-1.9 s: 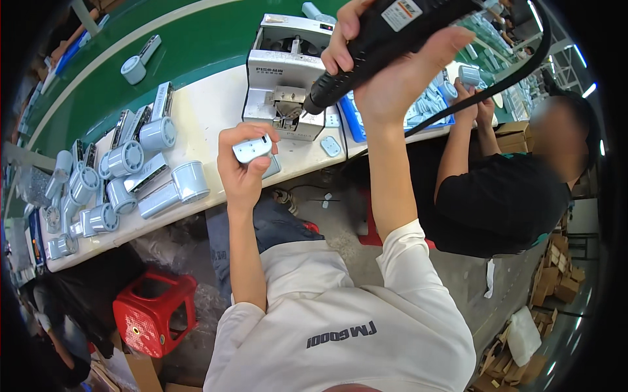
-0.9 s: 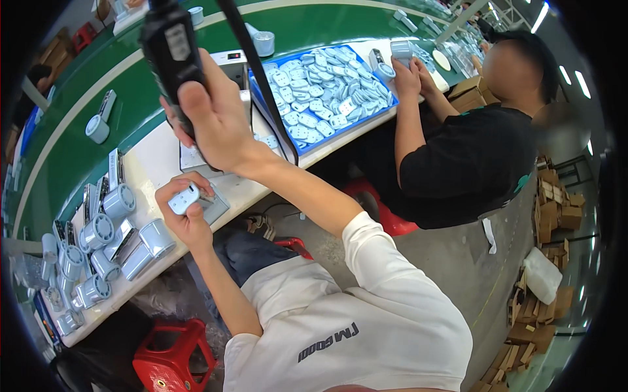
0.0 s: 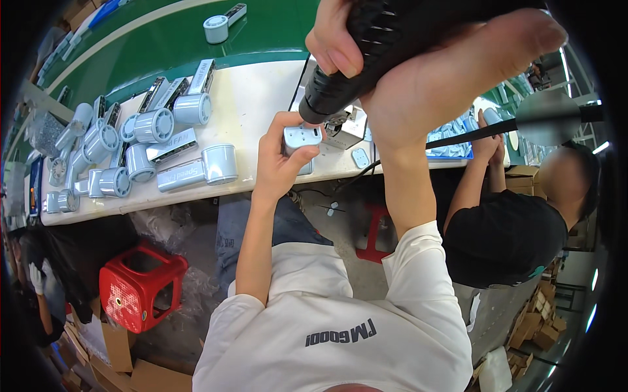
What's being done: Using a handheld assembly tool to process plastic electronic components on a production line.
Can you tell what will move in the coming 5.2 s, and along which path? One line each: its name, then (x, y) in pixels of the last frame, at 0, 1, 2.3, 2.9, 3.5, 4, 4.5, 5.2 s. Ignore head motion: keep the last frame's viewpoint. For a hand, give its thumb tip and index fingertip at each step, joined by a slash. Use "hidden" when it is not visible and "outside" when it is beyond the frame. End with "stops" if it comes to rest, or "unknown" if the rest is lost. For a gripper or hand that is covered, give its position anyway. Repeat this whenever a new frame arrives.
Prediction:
black electric screwdriver: (402, 39) (450, 40) (394, 42) (470, 51) (392, 30) (368, 42) (410, 52) (416, 51)

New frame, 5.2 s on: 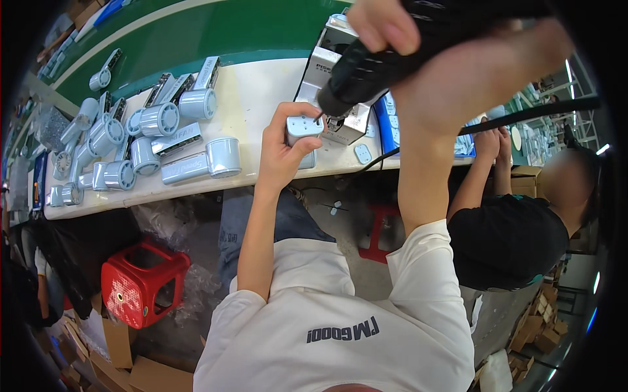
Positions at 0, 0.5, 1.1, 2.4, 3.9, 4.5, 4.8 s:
black electric screwdriver: (412, 41) (366, 46) (481, 146) (453, 151) (452, 157) (454, 160) (456, 138)
light blue handheld fan: (303, 136) (307, 138) (283, 121) (333, 36) (368, 36) stops
light blue handheld fan: (379, 24) (379, 24) (379, 24) (379, 24) (248, 105) (232, 100) (232, 100)
light blue handheld fan: (103, 73) (103, 73) (103, 73) (103, 73) (103, 73) (151, 51) (154, 26)
left hand: (324, 143)/(313, 115) (328, 143)/(314, 116) (301, 117)/(292, 87) (368, 40)/(390, 29) (228, 125)/(247, 99) (171, 28)/(165, 30) outside

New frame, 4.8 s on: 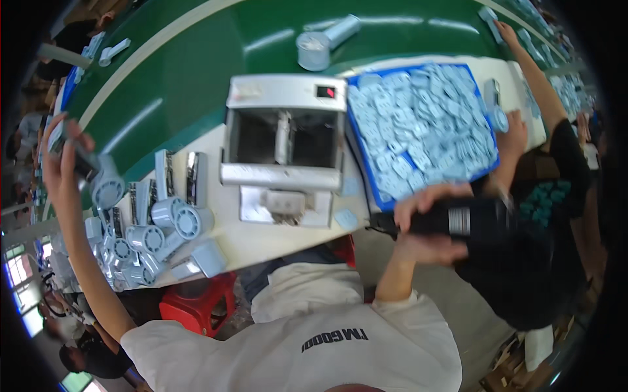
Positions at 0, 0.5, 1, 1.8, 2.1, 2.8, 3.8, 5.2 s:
black electric screwdriver: (449, 221) (415, 134) (402, 122) (411, 203) (359, 200) (358, 197) (291, 274) (221, 280)
light blue handheld fan: (90, 171) (219, 284) (238, 285) (268, 297) (265, 296) (263, 299) (260, 306) hidden
light blue plastic end cap: hidden hidden hidden (315, 267) (325, 238) (329, 229) (268, 327) hidden
left hand: (75, 137)/(74, 113) (224, 288)/(175, 285) (255, 269)/(235, 248) (257, 271)/(262, 235) (268, 303)/(262, 258) (286, 297)/(266, 266) (305, 323)/(277, 281) unknown
right hand: (453, 253)/(450, 195) (405, 163)/(420, 149) (399, 153)/(415, 134) (367, 203)/(377, 200) (349, 217)/(363, 209) (336, 210)/(359, 202) (283, 308)/(287, 260) (262, 366)/(204, 188)

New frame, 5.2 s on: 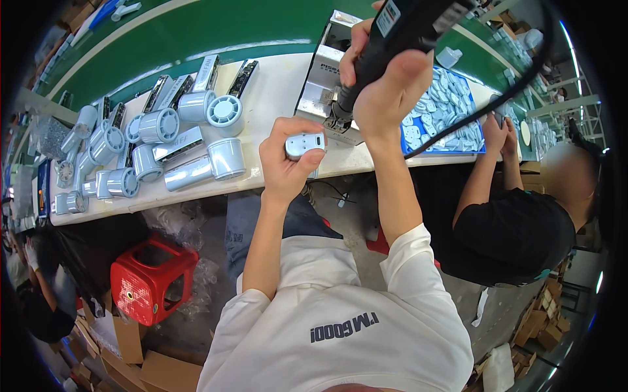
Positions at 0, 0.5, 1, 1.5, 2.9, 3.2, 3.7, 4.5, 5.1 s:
black electric screwdriver: (392, 39) (402, 37) (370, 38) (430, 14) (400, 33) (370, 32) (387, 43) (406, 56) (383, 37)

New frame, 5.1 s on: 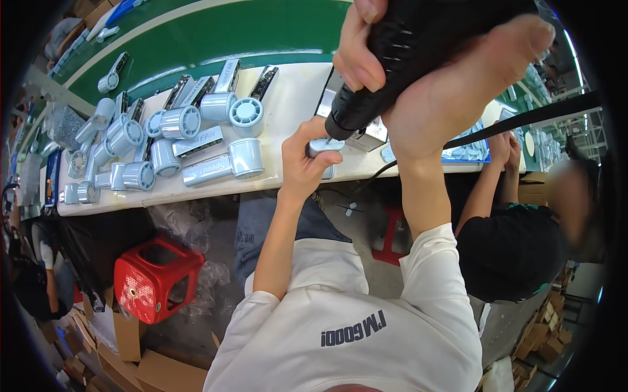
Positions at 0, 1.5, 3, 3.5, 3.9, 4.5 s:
black electric screwdriver: (402, 49) (309, 169) (280, 133) (288, 122) (289, 117) (293, 126)
light blue handheld fan: (324, 154) outside stops
left hand: (346, 162)/(333, 131) outside (44, 136)/(36, 131) (62, 117)/(62, 110) (55, 116)/(56, 110) (52, 109)/(50, 107)
right hand: (502, 38)/outside (307, 155)/(298, 141) (300, 190)/(300, 159) (312, 187)/(315, 160) stops

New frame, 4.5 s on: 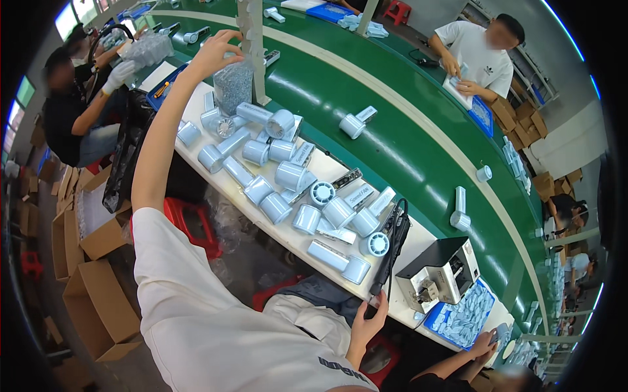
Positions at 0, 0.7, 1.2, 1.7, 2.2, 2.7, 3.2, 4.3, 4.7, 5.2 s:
light blue handheld fan: (356, 122) (356, 122) (356, 122) (356, 122) (356, 122) (356, 122) (356, 122) (423, 170) (433, 186) (427, 203)
left hand: (240, 53)/(239, 48) (243, 65)/(240, 62) (242, 65)/(239, 61) (242, 65)/(241, 61) (231, 93)/(248, 94) (212, 119)/(245, 133) (242, 74)/(245, 73) (242, 70)/(235, 66) (236, 65)/(228, 66) (230, 70)/(223, 71)

